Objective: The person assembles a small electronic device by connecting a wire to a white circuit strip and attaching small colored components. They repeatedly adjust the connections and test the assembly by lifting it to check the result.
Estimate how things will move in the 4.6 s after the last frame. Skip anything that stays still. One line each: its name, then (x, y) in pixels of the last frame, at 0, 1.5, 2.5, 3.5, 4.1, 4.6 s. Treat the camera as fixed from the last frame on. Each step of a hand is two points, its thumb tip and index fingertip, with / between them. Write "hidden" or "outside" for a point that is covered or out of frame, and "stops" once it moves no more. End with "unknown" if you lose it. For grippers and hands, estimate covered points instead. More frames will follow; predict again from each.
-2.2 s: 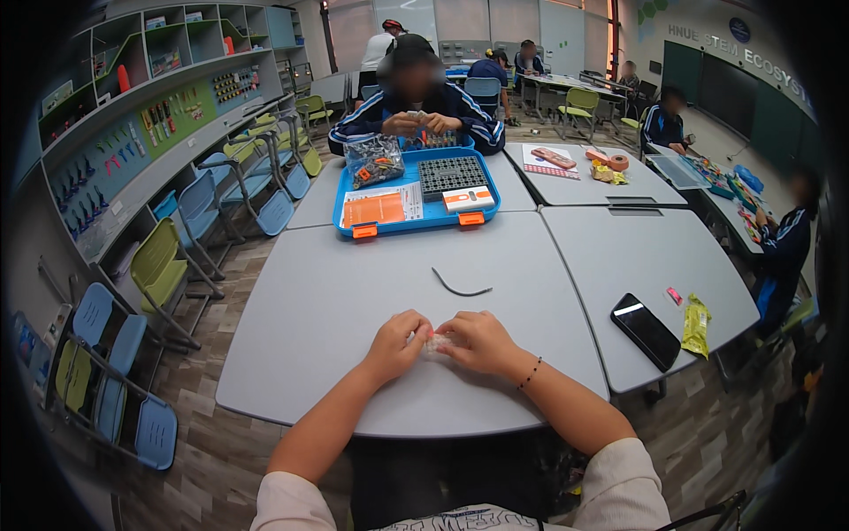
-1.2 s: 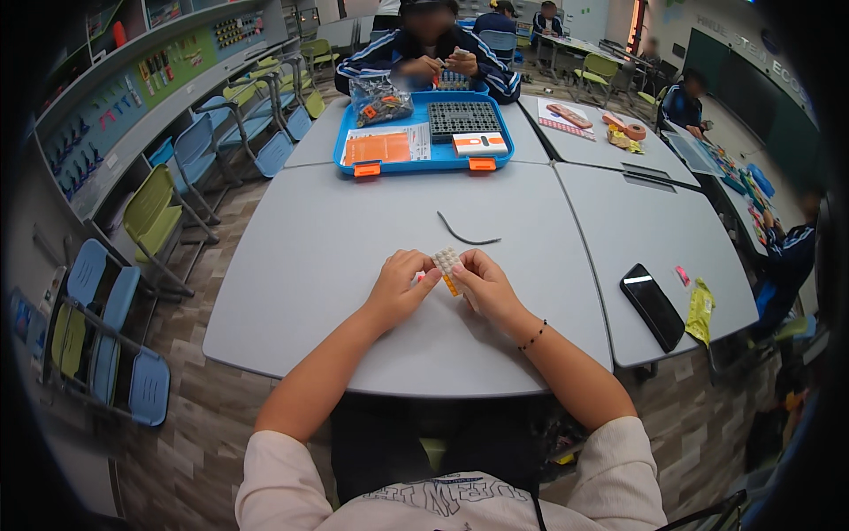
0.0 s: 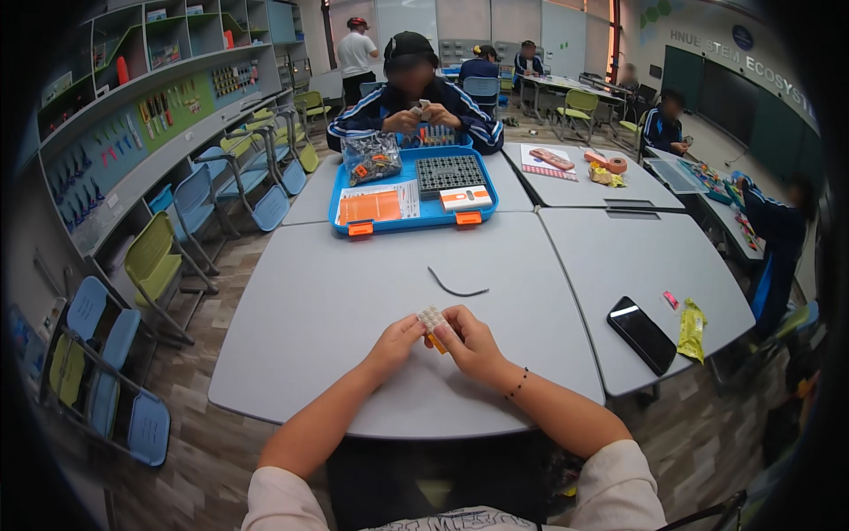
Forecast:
long white studded brick strip: (432, 321) (458, 308) (448, 325) (454, 343) (434, 331) (434, 333)
left hand: (423, 322)/(436, 330) (391, 313)/(379, 322) (430, 330)/(422, 332) (427, 325)/(432, 316) (432, 335)/(433, 326) (433, 339)/(430, 330)
right hand: (438, 328)/(437, 325) (453, 310)/(451, 309) (435, 327)/(432, 331) (442, 322)/(427, 327) (436, 331)/(427, 338) (437, 333)/(430, 340)

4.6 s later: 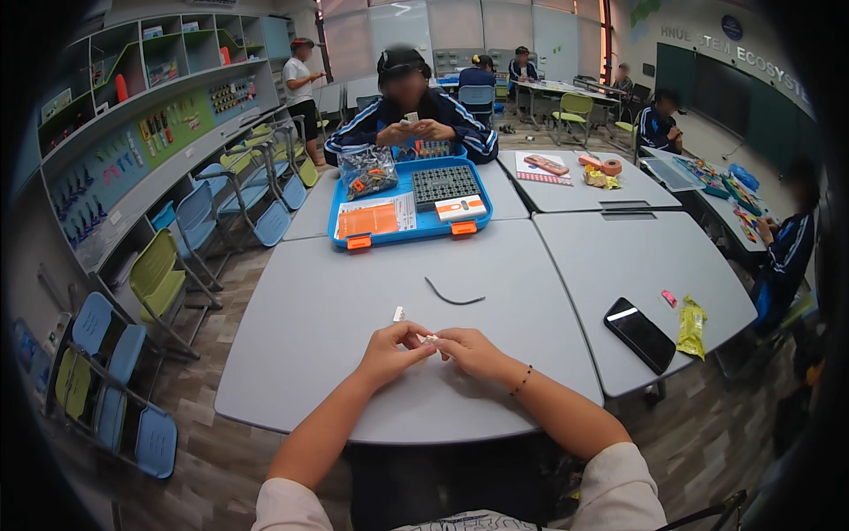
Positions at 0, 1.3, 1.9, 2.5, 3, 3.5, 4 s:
long white studded brick strip: (432, 341) (441, 363) (441, 369) (443, 360) (443, 360) (442, 356) (431, 349)
left hand: (432, 347)/(428, 338) (425, 337)/(419, 334) (427, 339)/(421, 335) (427, 335)/(425, 336) (426, 334)/(426, 336) (425, 333)/(424, 337) (415, 323)/(417, 325)

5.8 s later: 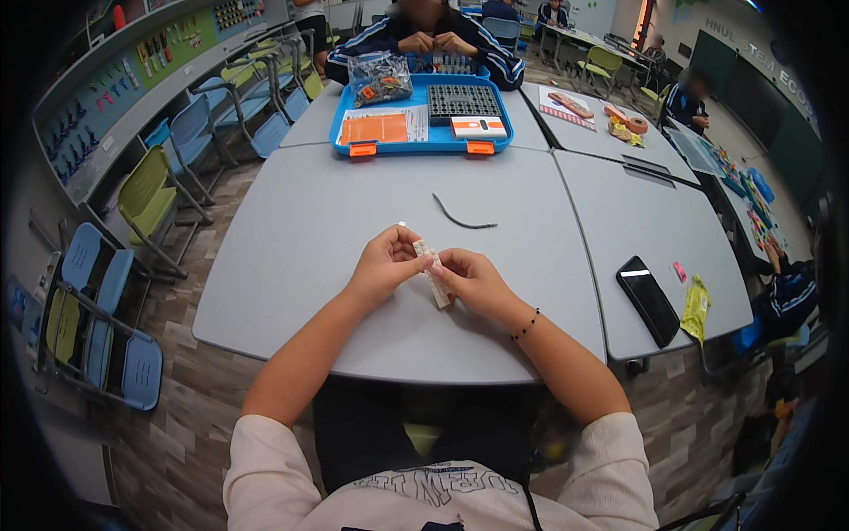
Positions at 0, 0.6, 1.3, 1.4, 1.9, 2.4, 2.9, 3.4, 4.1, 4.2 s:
long white studded brick strip: (431, 272) (431, 269) (427, 246) (427, 248) (385, 226) (375, 209) (376, 218) (376, 224) (385, 235) (388, 237)
small pink-red brick: hidden hidden hidden hidden (415, 257) (420, 258) (410, 240) (412, 236) hidden hidden
left hand: (429, 256)/(421, 243) (427, 252)/(420, 239) (428, 246)/(429, 247) (428, 248)/(429, 246) (385, 214)/(393, 214) (378, 205)/(383, 206) (378, 207)/(388, 200) (376, 221)/(372, 204) (376, 231)/(385, 222) (379, 234)/(388, 223)
right hand: (432, 265)/(429, 270) (428, 263)/(431, 265) (436, 260)/(435, 268) (436, 260)/(437, 269) (432, 271)/(424, 258) (424, 269)/(424, 259) (413, 246)/(412, 237) (417, 243)/(413, 233) (410, 245)/(397, 228) (416, 241)/(411, 227)

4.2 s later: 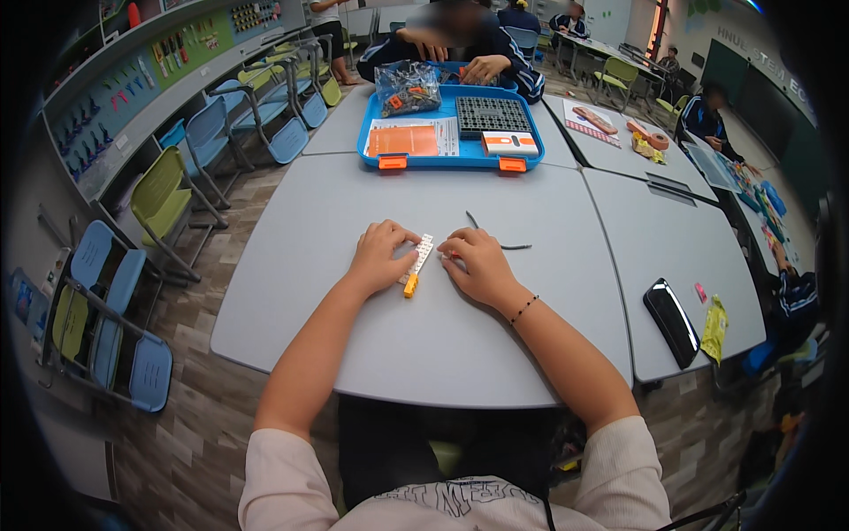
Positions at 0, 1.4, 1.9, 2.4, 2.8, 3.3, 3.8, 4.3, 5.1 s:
yellow brick: (410, 285) (410, 285) (410, 285) (410, 285) (410, 285) (410, 285) (394, 245) (407, 262) (406, 260)
left hand: (409, 256)/(418, 245) (422, 267)/(427, 260) (423, 267)/(427, 261) (420, 268)/(425, 261) (418, 273)/(412, 261) (401, 271)/(388, 263) (389, 249)/(390, 237) (401, 257)/(402, 249) (403, 254)/(400, 254)
right hand: (448, 265)/(443, 250) (455, 270)/(445, 253) (450, 273)/(448, 262) (449, 272)/(451, 267) (451, 268)/(451, 258) stops

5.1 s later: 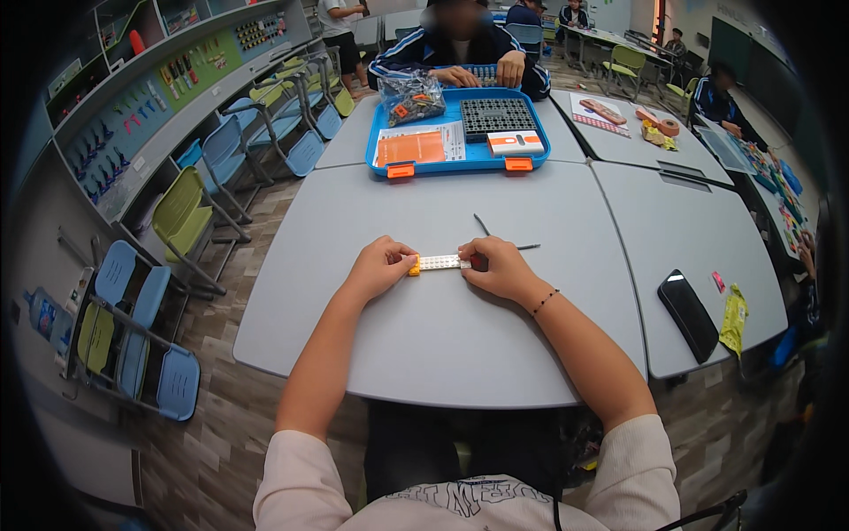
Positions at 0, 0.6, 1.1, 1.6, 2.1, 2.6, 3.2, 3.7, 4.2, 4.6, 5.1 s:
long white studded brick strip: (439, 263) (440, 262) (445, 248) (444, 251) (406, 248) (407, 265) (445, 286) (449, 268) (443, 259) (442, 260) (453, 268)
yellow brick: (414, 265) (415, 270) (420, 261) (417, 257) (410, 249) (404, 242) (426, 268) (424, 267) (426, 275) (427, 279) (451, 290)
small white brick: (466, 263) (466, 260) (471, 241) (472, 248) (426, 259) (404, 283) (461, 305) (475, 268) (461, 243) stops
small pink-red brick: hidden (474, 258) (471, 256) (474, 258) (476, 260) (472, 260) (466, 259) (473, 244) (481, 236) (480, 244) (478, 255)
left hand: (415, 259)/(413, 259) (418, 264)/(412, 262) (421, 262)/(419, 257) (415, 264)/(413, 259) (381, 223)/(389, 229) (407, 245)/(413, 237) (412, 268)/(428, 243) (427, 282)/(427, 260) (431, 291)/(421, 270) (433, 295)/(421, 274) (418, 282)/(435, 265)
right hand: (466, 270)/(467, 260) (468, 268)/(465, 257) (473, 254)/(468, 230) (469, 249)/(470, 246) (477, 266)/(476, 260) (472, 257)/(469, 251) (467, 264)/(463, 255) (473, 247)/(470, 240) (478, 239)/(478, 230) (480, 246)/(474, 240) (475, 266)/(468, 253)

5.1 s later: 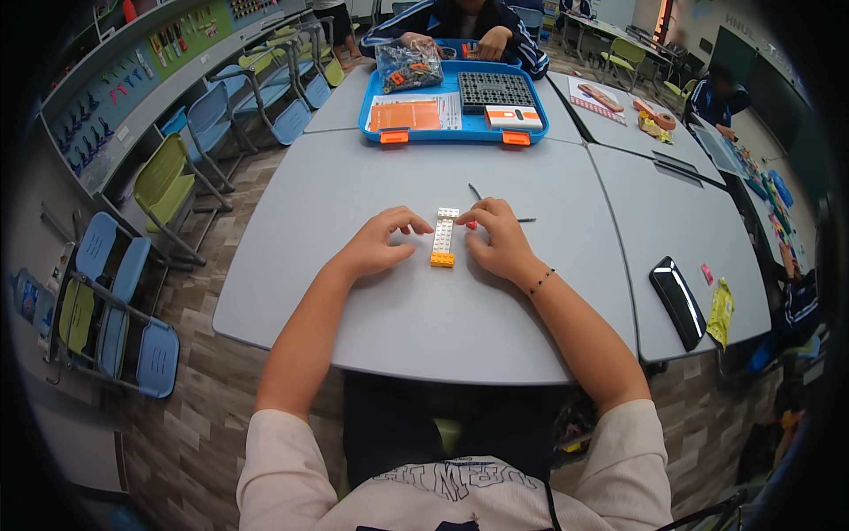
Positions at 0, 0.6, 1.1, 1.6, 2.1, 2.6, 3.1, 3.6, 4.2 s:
yellow brick: (442, 260) (454, 246) (460, 240) (469, 236) (469, 232) (468, 227) hidden hidden hidden
small white brick: (448, 214) (408, 225) (407, 228) (413, 238) (415, 240) (415, 240) (421, 245) stops
small pink-red brick: (471, 226) (471, 224) (470, 222) (471, 211) (443, 239) (445, 242) (450, 233) (446, 256) (448, 256)
left hand: (408, 251)/(426, 235) (396, 232)/(413, 206) (400, 239)/(409, 218) (410, 252)/(414, 231) (408, 257)/(415, 233) (410, 256)/(415, 235) (411, 261)/(424, 236) (417, 261)/(424, 238) (421, 260)/(423, 239)
right hand: (467, 237)/(461, 224) (463, 244)/(462, 230) (477, 222)/(477, 209) (476, 216)/(476, 213) (450, 246)/(448, 241) (451, 246)/(450, 242) (457, 238)/(456, 233) (453, 260)/(459, 260) (456, 259)/(458, 258)

